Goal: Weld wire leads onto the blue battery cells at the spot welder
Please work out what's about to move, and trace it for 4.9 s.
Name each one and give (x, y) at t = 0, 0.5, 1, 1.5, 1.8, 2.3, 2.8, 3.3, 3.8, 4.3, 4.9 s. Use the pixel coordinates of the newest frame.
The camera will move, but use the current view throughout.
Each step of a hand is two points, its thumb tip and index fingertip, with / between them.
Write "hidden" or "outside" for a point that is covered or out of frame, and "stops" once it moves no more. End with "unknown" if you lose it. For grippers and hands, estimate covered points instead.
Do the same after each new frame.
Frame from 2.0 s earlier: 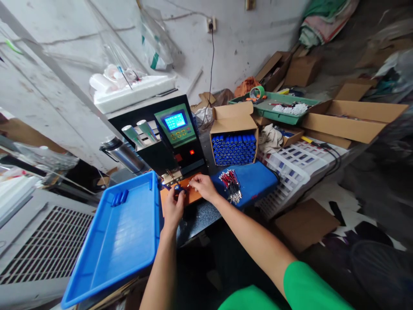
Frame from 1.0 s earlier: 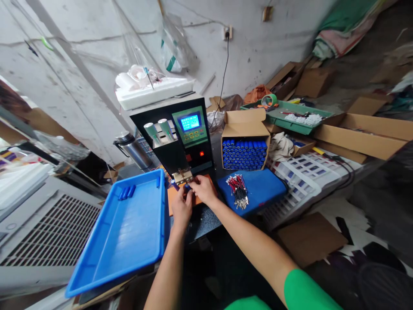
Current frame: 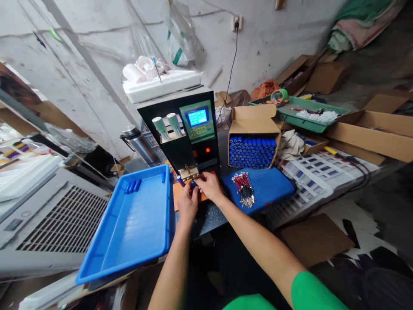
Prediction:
blue battery cell: (192, 185) (192, 185) (203, 186) (235, 142) (242, 134) (239, 132) (238, 133) (236, 132) hidden hidden hidden
red and black wire lead: hidden hidden (204, 181) (246, 132) (250, 130) hidden hidden hidden hidden hidden hidden
left hand: (197, 187)/(196, 182) (199, 186)/(198, 185) (209, 187)/(205, 180) (239, 144)/(237, 136) (244, 137)/(243, 130) (243, 137)/(241, 130) (241, 139)/(240, 132) (243, 137)/(244, 131) (243, 139)/(244, 130) (243, 145)/(247, 130) (227, 202)/(227, 204)
right hand: (195, 178)/(197, 182) (198, 178)/(199, 182) (260, 163)/(259, 169) (267, 165)/(263, 170) (266, 165)/(263, 169) (266, 166)/(263, 170) (267, 165)/(264, 170) (266, 165)/(263, 170) (267, 166)/(264, 170) (267, 165)/(264, 170) (261, 168)/(259, 171)

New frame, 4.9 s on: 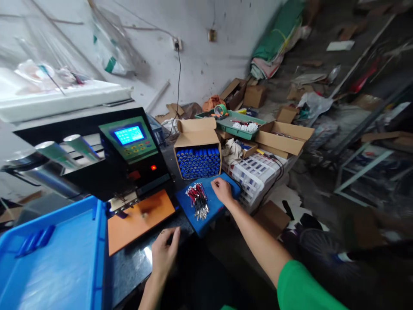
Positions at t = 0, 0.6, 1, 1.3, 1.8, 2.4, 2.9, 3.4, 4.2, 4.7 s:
blue battery cell: (121, 214) (121, 214) (121, 214) (121, 214) (121, 214) (118, 220) (138, 215) stops
red and black wire lead: hidden hidden (205, 181) (206, 174) (169, 206) (167, 222) (169, 220) (141, 211) stops
left hand: (180, 229)/(181, 231) (175, 228)/(178, 229) (175, 229)/(178, 228) (171, 228)/(172, 223) (167, 223)/(168, 218) (133, 225)/(122, 222) (141, 217)/(144, 214) stops
right hand: (213, 181)/(212, 184) (201, 184)/(200, 184) (203, 177)/(203, 179) (200, 169)/(202, 170) (166, 201)/(169, 201) (158, 226)/(163, 225) (163, 219)/(168, 218) (140, 209)/(141, 211) (136, 210)/(137, 214) (136, 211)/(136, 214)

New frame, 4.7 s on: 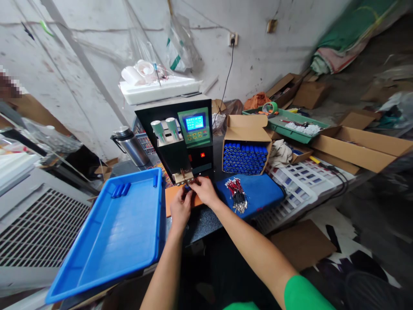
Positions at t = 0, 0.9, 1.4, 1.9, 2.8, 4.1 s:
red and black wire lead: (191, 183) (194, 189) (196, 191) (191, 197) (196, 187) (191, 185)
left hand: (191, 191)/(192, 186) (189, 191)/(188, 185) (192, 203)/(193, 203) (189, 201)/(190, 200) (192, 190)/(191, 192) (191, 191)/(192, 188)
right hand: (189, 182)/(188, 184) (192, 185)/(198, 191) (195, 185)/(199, 191) (190, 196)/(193, 198) (199, 181)/(202, 187) (188, 184)/(190, 186)

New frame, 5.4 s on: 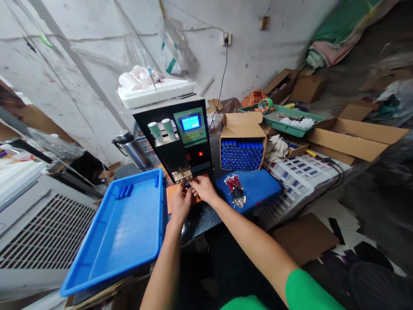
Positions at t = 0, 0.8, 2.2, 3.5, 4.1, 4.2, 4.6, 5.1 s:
blue battery cell: (187, 186) (235, 147) hidden hidden hidden hidden hidden hidden
red and black wire lead: hidden hidden hidden hidden (236, 161) (228, 170) (209, 185) (200, 196)
left hand: (192, 187)/(191, 183) (236, 149)/(236, 141) (229, 196)/(232, 191) (219, 209)/(219, 206) (214, 204)/(214, 199) (215, 201)/(214, 195) (208, 195)/(207, 193) (204, 196)/(203, 201)
right hand: (188, 180)/(190, 184) (250, 169)/(248, 173) (250, 170)/(249, 173) (238, 158)/(238, 161) (236, 150)/(235, 153) (227, 157)/(228, 160) (209, 174)/(209, 178) (201, 192)/(203, 193)

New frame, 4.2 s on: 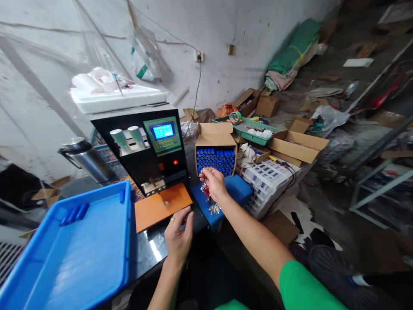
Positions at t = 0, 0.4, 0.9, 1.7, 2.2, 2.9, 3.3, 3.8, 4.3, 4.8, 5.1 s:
blue battery cell: (122, 196) (122, 196) (122, 196) (117, 208) (124, 206) (136, 203) (133, 208) (156, 208) (162, 203) stops
red and black wire lead: (204, 181) (185, 198) (175, 211) (173, 211) (173, 211) (173, 208) (173, 207) (175, 204) (175, 201) (166, 197) (165, 197)
left hand: (192, 215)/(191, 209) (184, 209)/(184, 207) (179, 211)/(178, 217) (122, 203)/(116, 204) (123, 203)/(120, 205) (147, 200)/(141, 199) (142, 203)/(137, 200) (164, 202)/(162, 202) (168, 204)/(166, 202) (166, 204)/(167, 200) (166, 204)/(166, 199)
right hand: (202, 168)/(203, 171) (184, 187)/(185, 191) (176, 207)/(178, 208) (173, 202)/(176, 206) (172, 201)/(175, 204) (175, 199)/(176, 202) (176, 198)/(176, 201) (176, 197)/(176, 200) (175, 193)/(176, 197) (164, 194)/(164, 198) (161, 196)/(162, 199)

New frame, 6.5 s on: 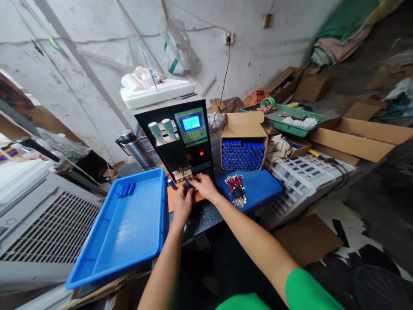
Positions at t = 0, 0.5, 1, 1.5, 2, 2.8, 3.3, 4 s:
red and black wire lead: (192, 183) (193, 188) (194, 190) (191, 195) (197, 186) (194, 185) (191, 182) (191, 182)
left hand: (192, 188)/(193, 186) (193, 188)/(193, 187) (192, 201)/(192, 200) (190, 198)/(191, 194) (194, 194)/(193, 184) (193, 188)/(193, 186) stops
right hand: (188, 180)/(190, 183) (192, 187)/(195, 190) (194, 184)/(198, 190) (191, 191)/(195, 193) (197, 182)/(201, 187) (193, 179)/(198, 185) (187, 180)/(190, 183) (188, 180)/(191, 184)

